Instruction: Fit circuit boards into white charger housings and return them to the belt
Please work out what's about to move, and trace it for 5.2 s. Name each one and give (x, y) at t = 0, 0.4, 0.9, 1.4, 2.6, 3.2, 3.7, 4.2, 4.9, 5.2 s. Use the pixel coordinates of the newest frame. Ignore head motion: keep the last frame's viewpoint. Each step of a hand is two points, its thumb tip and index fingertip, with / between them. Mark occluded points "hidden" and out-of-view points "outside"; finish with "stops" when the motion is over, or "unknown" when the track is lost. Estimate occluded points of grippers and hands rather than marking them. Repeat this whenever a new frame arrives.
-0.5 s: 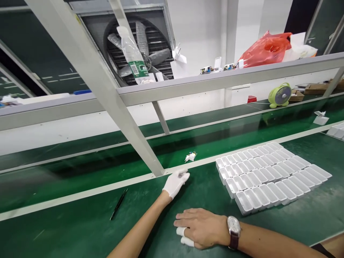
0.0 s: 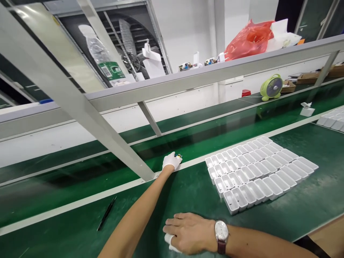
circuit board with white plug cap: (178, 157) (191, 177) (195, 185) (195, 185) (161, 207) (161, 203) (150, 200) (146, 204) stops
white charger housing: (231, 202) (231, 202) (231, 202) (207, 194) (154, 196) (158, 203) (161, 204) (163, 208) (161, 210) (160, 210)
left hand: (182, 159)/(175, 153) (189, 180)/(190, 167) (218, 209)/(221, 201) (207, 201)/(204, 208) (158, 203)/(149, 181) (160, 209)/(157, 194) (163, 211)/(161, 194) (168, 214)/(166, 196) stops

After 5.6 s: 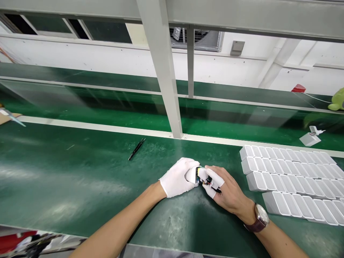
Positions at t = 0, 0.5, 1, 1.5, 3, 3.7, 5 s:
circuit board with white plug cap: (204, 176) (201, 181) (196, 174) (195, 173) (193, 170) (190, 176) (189, 180)
white charger housing: (191, 175) (196, 180) (200, 178) (201, 178) (194, 178) (193, 183) (195, 178)
left hand: (197, 180)/(199, 172) (203, 184)/(202, 182) (198, 177)/(198, 171) (200, 180)/(200, 169) (185, 160)/(190, 152) (189, 191)/(196, 167) (189, 184)/(188, 177)
right hand: (208, 186)/(207, 170) (210, 187)/(207, 170) (207, 187)/(199, 181) (205, 185)/(200, 172) (204, 185)/(196, 177) (199, 188)/(193, 178) (198, 188)/(197, 177)

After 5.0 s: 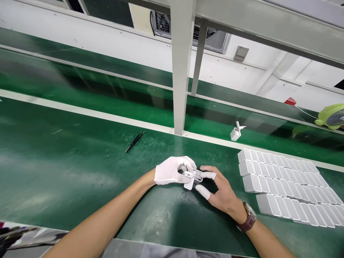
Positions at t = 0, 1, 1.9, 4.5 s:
circuit board with white plug cap: (191, 178) (191, 178) (205, 158) (113, 101)
white charger housing: (197, 177) (197, 176) (202, 168) (119, 107)
left hand: (190, 182)/(189, 175) (190, 181)/(189, 175) (193, 166)/(196, 165) (251, 198)/(243, 196)
right hand: (199, 187)/(199, 176) (197, 186)/(200, 177) (209, 169)/(206, 162) (193, 203)/(190, 197)

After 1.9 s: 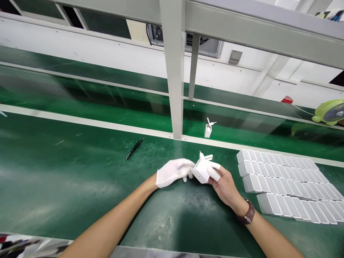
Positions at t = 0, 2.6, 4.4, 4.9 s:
circuit board with white plug cap: (204, 160) (113, 110) stops
white charger housing: (201, 171) (119, 115) stops
white charger housing: (250, 183) (253, 190) (192, 148) (192, 148)
left hand: (191, 169)/(195, 168) (251, 197)/(243, 197) (179, 157)/(174, 167) (184, 164)/(186, 166)
right hand: (208, 171)/(204, 165) (194, 206)/(191, 200) unknown

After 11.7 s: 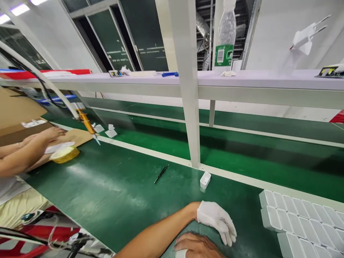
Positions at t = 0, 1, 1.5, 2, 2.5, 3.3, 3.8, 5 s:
left hand: (225, 235)/(234, 240) (229, 233)/(237, 238) (228, 236)/(237, 237) (229, 240)/(237, 238) (229, 236)/(234, 240) (231, 215)/(229, 217) (228, 216)/(226, 216) (228, 210)/(231, 207)

